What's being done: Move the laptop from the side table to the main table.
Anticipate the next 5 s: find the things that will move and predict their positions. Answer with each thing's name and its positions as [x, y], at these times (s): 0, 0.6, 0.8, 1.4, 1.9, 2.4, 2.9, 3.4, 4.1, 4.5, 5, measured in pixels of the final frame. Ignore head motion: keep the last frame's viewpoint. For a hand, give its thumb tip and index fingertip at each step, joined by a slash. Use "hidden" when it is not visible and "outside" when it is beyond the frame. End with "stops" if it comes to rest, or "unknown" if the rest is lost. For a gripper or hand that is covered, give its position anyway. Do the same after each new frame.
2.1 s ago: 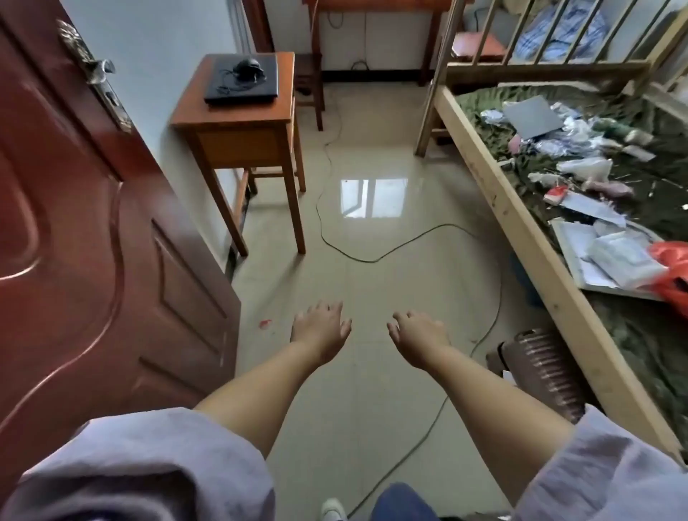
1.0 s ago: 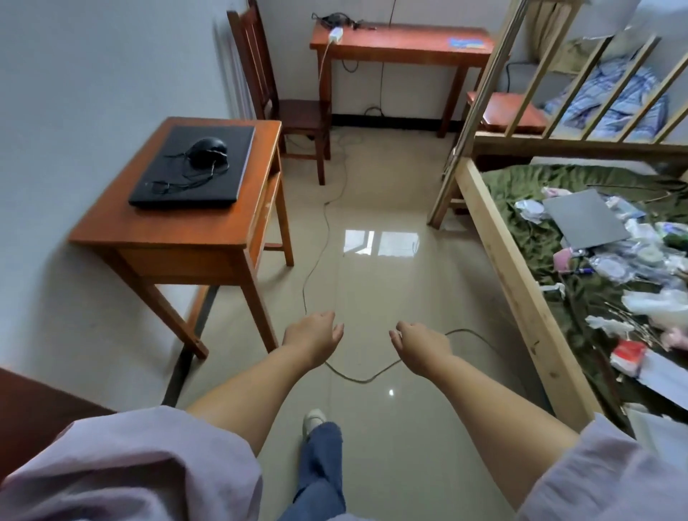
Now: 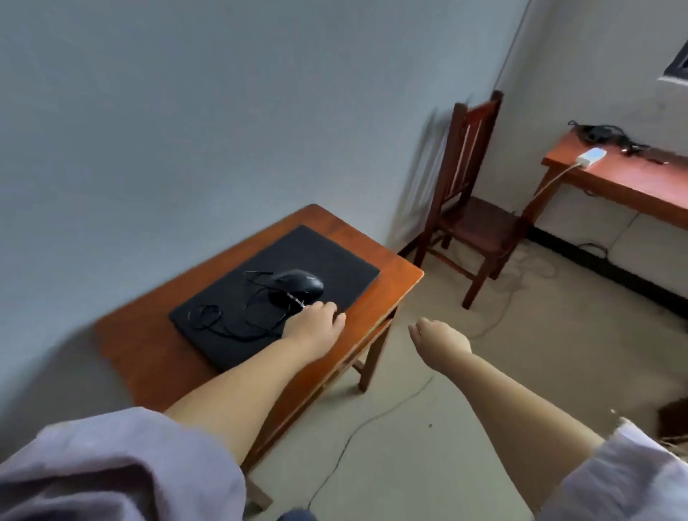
black laptop: [275, 298] [275, 298] [275, 298] [293, 301] [394, 275] [570, 313] [648, 292] outside outside outside outside
black wired mouse: [298, 286] [298, 286] [298, 286] [299, 282] [410, 266] [589, 311] [669, 293] outside outside stops
thin black cable with USB plug: hidden [301, 311] [301, 311] [297, 308] [394, 284] [565, 321] [644, 296] outside outside outside outside
left hand: [341, 310]/[334, 312] [192, 300]/[178, 308] [183, 323]/[180, 353] [191, 313]/[187, 345] [324, 232]/[308, 249] [508, 249]/[484, 263] [600, 237]/[571, 245] [672, 193]/[643, 204] [684, 171]/[658, 179] stops
right hand: [417, 330]/[418, 334] [325, 241]/[332, 245] [327, 245]/[334, 244] [338, 239]/[352, 255] [472, 256]/[468, 279] [684, 328]/[669, 355] outside outside outside outside outside

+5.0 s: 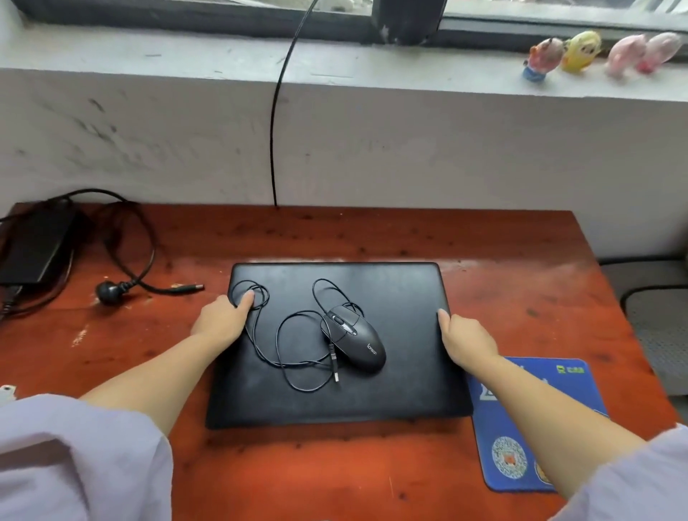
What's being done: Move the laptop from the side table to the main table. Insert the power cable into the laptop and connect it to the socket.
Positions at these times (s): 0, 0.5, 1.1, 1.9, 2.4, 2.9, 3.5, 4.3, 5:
black charger cable with barrel connector: [186, 289] [186, 289] [186, 289] [208, 284] [215, 270] [219, 277] [220, 272] [215, 269] [214, 268]
left hand: [249, 292]/[225, 309] [244, 304]/[221, 313] [188, 312]/[189, 304] [194, 283]/[203, 276] [203, 269]/[214, 266] [206, 272]/[218, 270] [206, 269]/[217, 266] [201, 267]/[214, 263] [201, 267]/[212, 263]
right hand: [442, 311]/[450, 333] [442, 313]/[454, 327] [307, 259]/[316, 248] [240, 250]/[262, 272] [243, 239]/[257, 258] [243, 239]/[253, 257] [247, 233]/[259, 251] stops

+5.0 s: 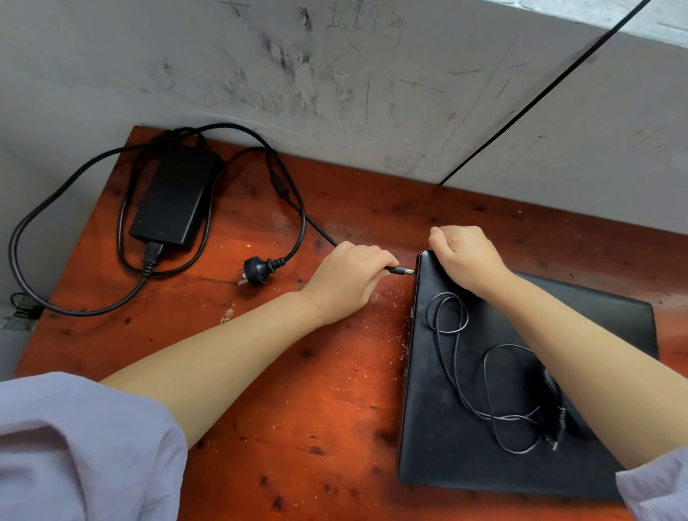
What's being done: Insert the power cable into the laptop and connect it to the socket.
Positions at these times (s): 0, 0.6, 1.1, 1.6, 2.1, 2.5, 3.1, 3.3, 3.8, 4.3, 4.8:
black charger cable with barrel connector: [398, 271] [407, 271] [390, 284] [385, 286] stops
black power cord with three-pin plug: [257, 271] [257, 271] [257, 271] [257, 271] [268, 269] [167, 343] [101, 414] [104, 410] [102, 414] [102, 419] [113, 414]
left hand: [383, 268]/[392, 263] [394, 266]/[402, 261] [386, 283]/[382, 277] [374, 288]/[379, 271] [173, 390]/[178, 365] [163, 413]/[114, 388] [152, 414]/[109, 398] [150, 413]/[106, 397] [147, 414]/[108, 399] [145, 416]/[110, 399] [145, 432]/[103, 410]
right hand: [433, 228]/[453, 254] [432, 226]/[455, 252] [407, 241]/[426, 271] [421, 263]/[415, 259] [276, 249]/[280, 269] [176, 315]/[179, 324] [105, 388]/[106, 393] [99, 393]/[113, 388] [95, 401]/[115, 388] [101, 405]/[111, 398] [168, 390]/[175, 359]

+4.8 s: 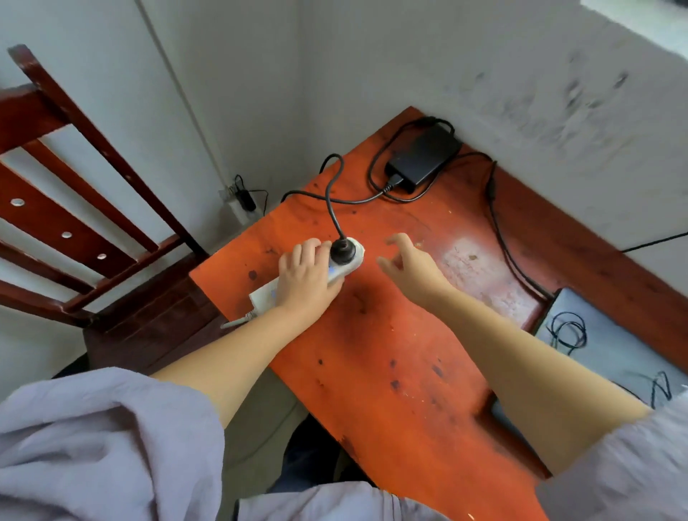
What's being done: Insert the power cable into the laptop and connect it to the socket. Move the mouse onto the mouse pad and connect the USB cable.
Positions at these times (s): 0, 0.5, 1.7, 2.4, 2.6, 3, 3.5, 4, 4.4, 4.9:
black laptop: [597, 381] [597, 381] [597, 381] [597, 381] [597, 381] [597, 381] [597, 381] [597, 381] [597, 381] [614, 430]
left hand: [337, 280]/[325, 250] [517, 340]/[535, 320] outside outside outside outside outside outside outside outside
right hand: [379, 258]/[386, 245] [625, 383]/[615, 369] outside outside outside outside outside outside outside outside

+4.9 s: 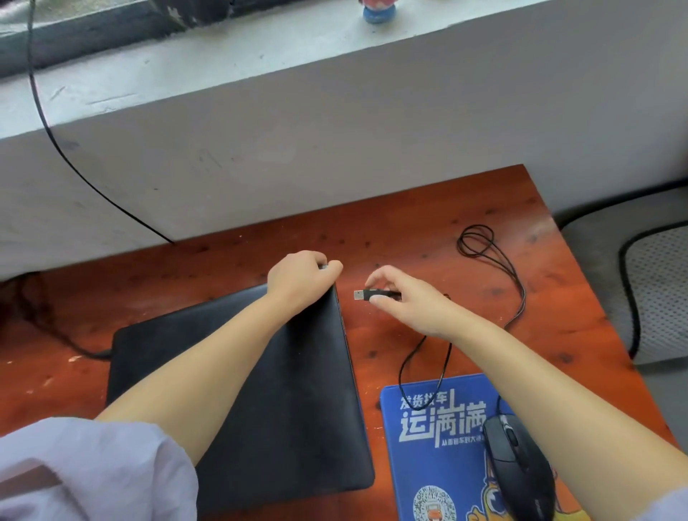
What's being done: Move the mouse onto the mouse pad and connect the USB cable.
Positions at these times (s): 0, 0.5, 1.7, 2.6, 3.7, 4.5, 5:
thin black cable with USB plug: [369, 294] [348, 300] [346, 301] [346, 301] [346, 306] [358, 313] [353, 324]
left hand: [331, 264]/[315, 282] [325, 261]/[307, 277] [324, 261]/[310, 276] [323, 260]/[308, 275] [325, 264]/[309, 281] [345, 280]/[329, 283] [304, 319]/[301, 297]
right hand: [369, 297]/[365, 288] [353, 302]/[349, 297] [351, 302]/[345, 296] [351, 301]/[341, 290] [345, 308]/[337, 295] [354, 309]/[350, 302] [397, 324]/[396, 297]

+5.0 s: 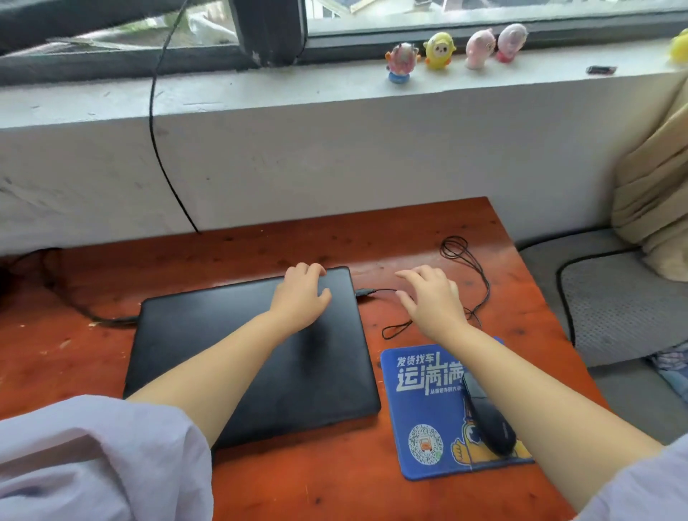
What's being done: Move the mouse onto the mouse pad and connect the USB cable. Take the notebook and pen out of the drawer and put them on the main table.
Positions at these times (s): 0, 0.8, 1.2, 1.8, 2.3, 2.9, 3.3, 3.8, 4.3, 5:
left hand: [324, 289]/[320, 273] outside outside outside outside outside outside outside outside outside
right hand: [399, 291]/[398, 273] outside outside outside outside outside outside outside outside outside

